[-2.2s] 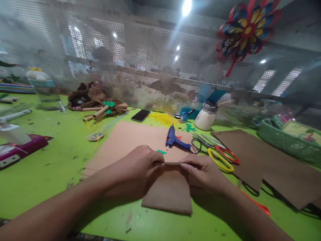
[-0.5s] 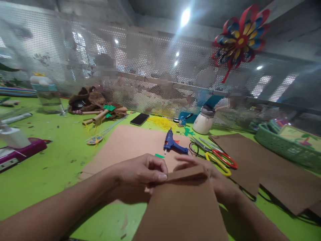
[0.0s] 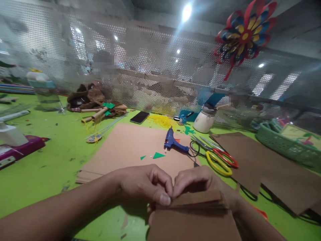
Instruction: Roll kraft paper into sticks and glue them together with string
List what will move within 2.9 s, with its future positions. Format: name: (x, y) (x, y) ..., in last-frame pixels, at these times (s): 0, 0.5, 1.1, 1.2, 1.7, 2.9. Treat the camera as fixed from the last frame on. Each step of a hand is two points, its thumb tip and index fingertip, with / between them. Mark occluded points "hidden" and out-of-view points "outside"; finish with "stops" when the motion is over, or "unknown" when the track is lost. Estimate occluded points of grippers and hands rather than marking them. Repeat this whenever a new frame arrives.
folded brown kraft paper: (193, 220) (161, 199) (167, 195) (164, 192) stops
right hand: (191, 208)/(176, 199) (183, 182)/(181, 183) (172, 168)/(171, 175) (171, 169)/(169, 173) (168, 170)/(168, 174) (177, 176)/(175, 178)

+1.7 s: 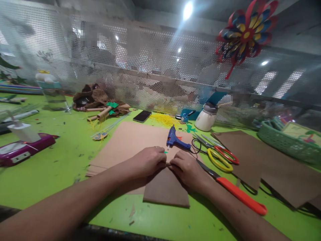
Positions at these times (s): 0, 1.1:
left hand: (168, 164)/(163, 169) (162, 168)/(161, 173)
right hand: (171, 165)/(171, 169) (179, 171)/(178, 173)

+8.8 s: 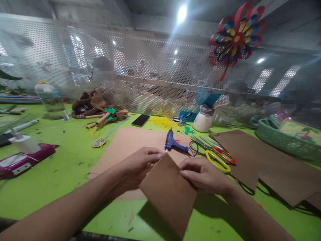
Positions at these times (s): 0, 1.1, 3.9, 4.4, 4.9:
folded brown kraft paper: (169, 192) (167, 187) (166, 188) (161, 185) (163, 186)
left hand: (166, 158)/(167, 162) (165, 168)/(164, 170) (158, 174)/(158, 178) (166, 161)/(164, 174) (169, 168)/(169, 175)
right hand: (181, 174)/(177, 176) (174, 171)/(174, 173) (181, 177)/(178, 177) (179, 171)/(172, 167) (181, 170)/(172, 166)

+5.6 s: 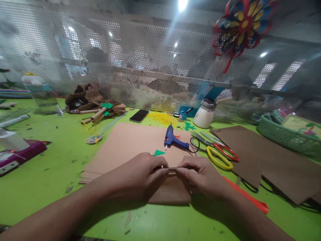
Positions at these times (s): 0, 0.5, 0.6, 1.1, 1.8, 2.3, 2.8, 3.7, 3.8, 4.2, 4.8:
folded brown kraft paper: (171, 188) (167, 186) (166, 187) (171, 181) (186, 196) (172, 186) (169, 192) (166, 184) (165, 184) (166, 183) (167, 182)
left hand: (168, 170)/(163, 181) (162, 173)/(158, 179) (164, 174)/(159, 180) (161, 165)/(159, 171) (168, 173)/(168, 174) (165, 154)/(167, 160) (167, 171)/(170, 179) (165, 168)/(163, 173) (165, 168)/(161, 175) (160, 173)/(158, 179) (154, 183)/(160, 178)
right hand: (177, 170)/(179, 178) (177, 171)/(175, 173) (174, 172)/(171, 173) (179, 166)/(177, 171) (186, 186)/(174, 170) (178, 174)/(180, 180) (171, 176)/(174, 181) (171, 170)/(172, 176) (171, 170)/(173, 176) (174, 170)/(174, 175) (181, 174)/(176, 178)

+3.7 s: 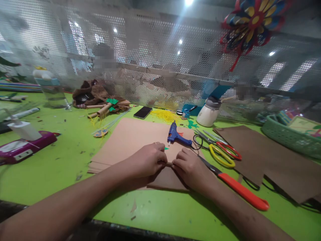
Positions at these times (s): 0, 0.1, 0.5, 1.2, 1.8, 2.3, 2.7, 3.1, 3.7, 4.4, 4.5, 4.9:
folded brown kraft paper: (168, 177) (168, 177) (169, 176) (170, 175) (171, 176) (166, 175) (163, 174) (161, 174) (174, 175) (172, 173) stops
left hand: (168, 162)/(166, 167) (168, 162)/(164, 169) (163, 166)/(161, 172) (157, 175)/(163, 171) (158, 174)/(162, 169) (167, 158)/(164, 162) (171, 159)/(159, 167) (170, 160)/(165, 168) (171, 165)/(170, 172) (165, 166)/(161, 171) (163, 166)/(160, 171) (159, 166)/(158, 169)
right hand: (173, 164)/(175, 170) (174, 164)/(176, 171) (176, 164)/(176, 170) (183, 169)/(178, 172) (190, 169)/(178, 163) (180, 165)/(177, 167) (180, 166)/(172, 161) (178, 165)/(172, 159) (179, 166)/(178, 171) (181, 166)/(179, 169) (181, 166)/(179, 169) (181, 167)/(178, 171)

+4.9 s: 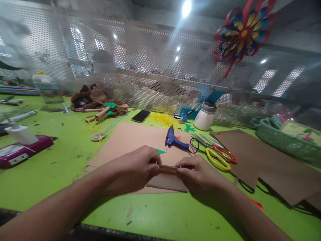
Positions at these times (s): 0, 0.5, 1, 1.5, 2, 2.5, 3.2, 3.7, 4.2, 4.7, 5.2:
folded brown kraft paper: (168, 179) (172, 174) (187, 206) (174, 170) (170, 180) (167, 177) (168, 176) stops
left hand: (157, 170)/(156, 173) (162, 162)/(160, 166) (168, 178)/(171, 181) (168, 154)/(166, 161) (165, 167)/(167, 171) (165, 165)/(161, 169) (166, 167)/(164, 169) (161, 170)/(160, 173) (163, 172)/(160, 174) (163, 170)/(160, 173) (162, 167)/(160, 171)
right hand: (178, 171)/(176, 175) (183, 165)/(179, 160) (184, 189)/(172, 183) (182, 165)/(178, 168) (178, 170)/(174, 174) (171, 169)/(169, 167) (174, 168)/(174, 172) (182, 171)/(180, 173) (182, 170)/(182, 174) (181, 172)/(182, 177) (179, 172)/(175, 167)

